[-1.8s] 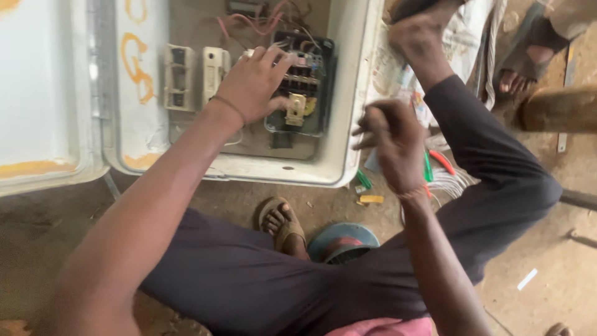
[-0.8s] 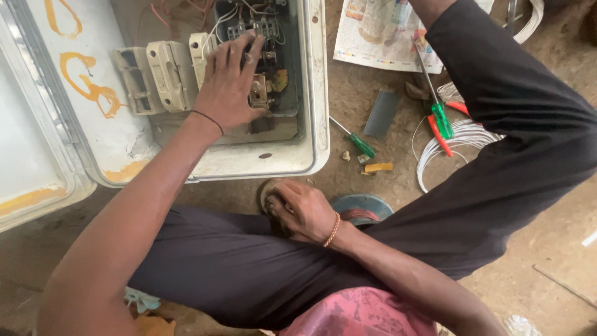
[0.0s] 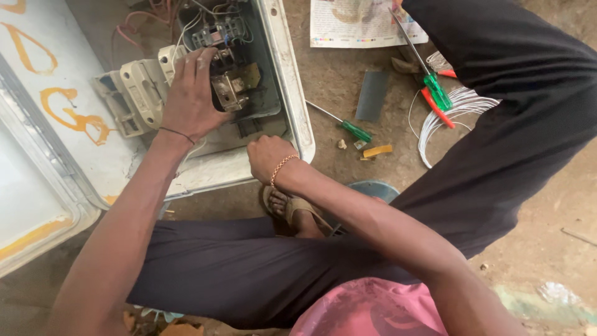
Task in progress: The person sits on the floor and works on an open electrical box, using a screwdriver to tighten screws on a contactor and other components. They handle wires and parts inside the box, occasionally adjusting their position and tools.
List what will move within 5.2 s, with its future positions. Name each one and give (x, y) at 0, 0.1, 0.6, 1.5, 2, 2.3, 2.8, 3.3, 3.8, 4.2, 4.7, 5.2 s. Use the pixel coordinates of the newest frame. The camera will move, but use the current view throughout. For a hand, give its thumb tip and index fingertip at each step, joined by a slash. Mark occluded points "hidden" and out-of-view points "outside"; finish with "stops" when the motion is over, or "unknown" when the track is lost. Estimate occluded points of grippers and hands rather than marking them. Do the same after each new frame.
short green-handled screwdriver: (341, 122) (341, 122) (341, 122) (341, 122) (341, 122) (341, 122) (341, 122) (349, 112) (366, 84) (300, 131) (253, 103) (236, 98)
left hand: (239, 102)/(213, 47) (240, 104)/(212, 47) (231, 105)/(207, 48) (224, 106)/(203, 55) (233, 104)/(215, 53) (236, 99)/(218, 54) (249, 104)/(221, 50) (249, 98)/(228, 39) (253, 92)/(226, 26) (257, 91)/(229, 31) (252, 89)/(228, 30) (258, 86)/(228, 29)
right hand: (259, 158)/(262, 156) (257, 156)/(260, 147) (254, 154)/(254, 148) (255, 150)/(254, 144) (260, 139)/(255, 108) (260, 143)/(252, 108) (249, 152)/(241, 133) (353, 125)/(360, 103) (400, 90)/(398, 78) (340, 113)/(337, 101) (272, 84)/(258, 71) (261, 79)/(233, 83)

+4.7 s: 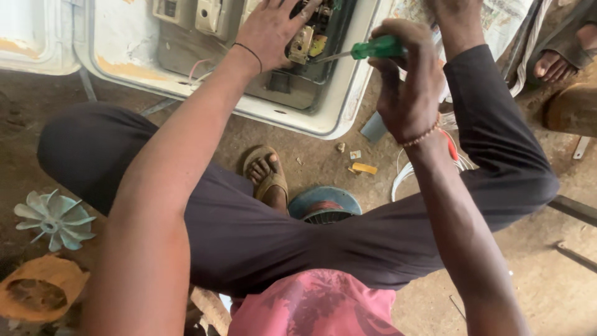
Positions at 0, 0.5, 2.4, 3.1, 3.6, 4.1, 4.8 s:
short green-handled screwdriver: (362, 51) (332, 43) (328, 46) (327, 47) (328, 46) (330, 47) (325, 19)
right hand: (374, 50)/(386, 28) (351, 44)/(341, 28) (339, 47)/(331, 34) (339, 48)/(332, 35) (344, 46)/(336, 33) (345, 49)/(336, 35) (310, 54)/(320, 33)

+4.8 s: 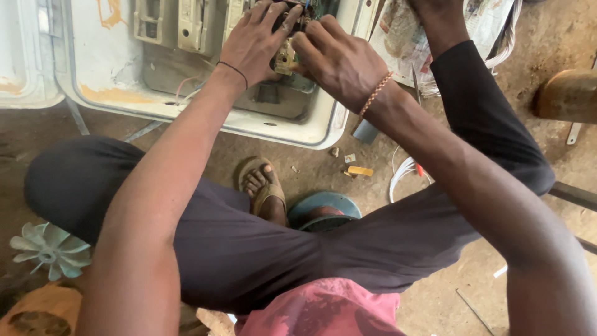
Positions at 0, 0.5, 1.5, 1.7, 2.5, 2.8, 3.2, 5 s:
short green-handled screwdriver: (306, 30) (303, 34) hidden hidden hidden (311, 49) (315, 47) hidden
left hand: (280, 71)/(297, 4) (278, 74)/(296, 6) (280, 69)/(295, 9) (284, 69)/(296, 6) (278, 72)/(289, 22) (279, 72)/(292, 15) (277, 72)/(292, 12) unknown
right hand: (294, 65)/(302, 44) (306, 73)/(289, 50) (304, 64)/(293, 40) (285, 72)/(299, 53) (324, 53)/(304, 33) (341, 47)/(320, 32) (336, 51)/(312, 43) (289, 84)/(286, 59)

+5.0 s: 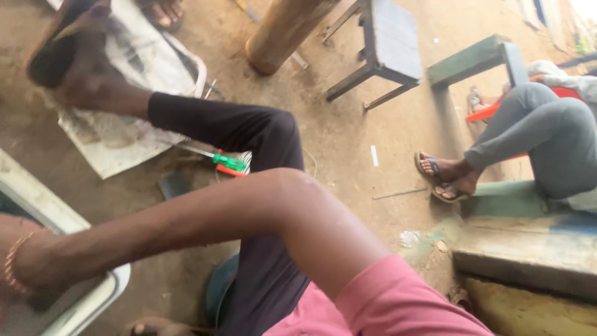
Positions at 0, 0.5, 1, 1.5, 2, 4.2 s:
short green-handled screwdriver: hidden hidden hidden (31, 219) (36, 234) hidden
right hand: (25, 287)/outside outside outside (62, 211)/(45, 215) (70, 224)/(43, 228) unknown

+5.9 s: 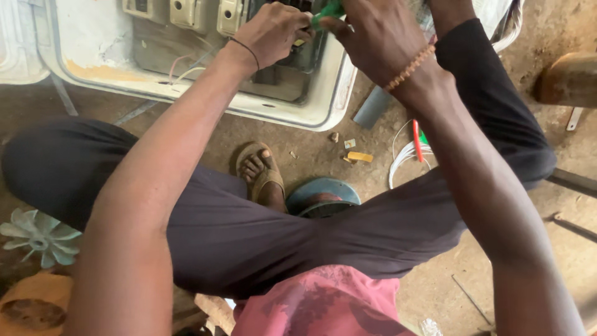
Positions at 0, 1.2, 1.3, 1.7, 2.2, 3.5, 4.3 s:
short green-handled screwdriver: (319, 19) (319, 8) outside (456, 61) (351, 100) (333, 137) (333, 137)
left hand: (294, 33)/(309, 25) (312, 20)/(316, 13) (306, 26)/(315, 2) (278, 48)/outside (267, 47)/outside (267, 46)/outside (274, 51)/outside
right hand: (333, 24)/(342, 8) (321, 19)/outside (331, 22)/(341, 3) (476, 49)/(467, 31) (342, 98)/(353, 90) (358, 100)/(365, 84) (357, 99)/(363, 83)

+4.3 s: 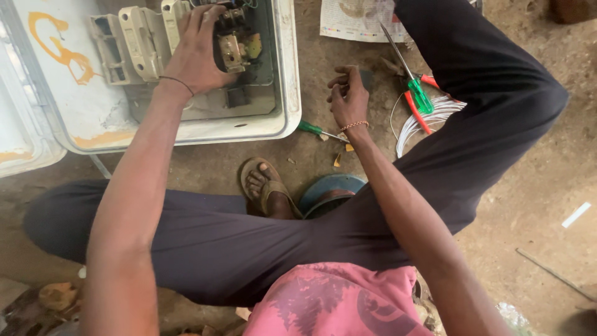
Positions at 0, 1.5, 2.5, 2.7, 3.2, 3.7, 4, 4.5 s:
short green-handled screwdriver: (323, 132) hidden hidden (324, 64) (242, 29) (225, 25) (223, 29) (225, 30)
left hand: (239, 71)/(221, 8) (228, 40)/outside (237, 63)/outside (239, 60)/outside (239, 69)/outside (245, 74)/outside stops
right hand: (337, 88)/(338, 71) (309, 94)/(301, 78) (307, 103)/(306, 92) (330, 73)/(323, 50) (280, 33)/outside (259, 22)/outside (250, 32)/outside (250, 34)/outside

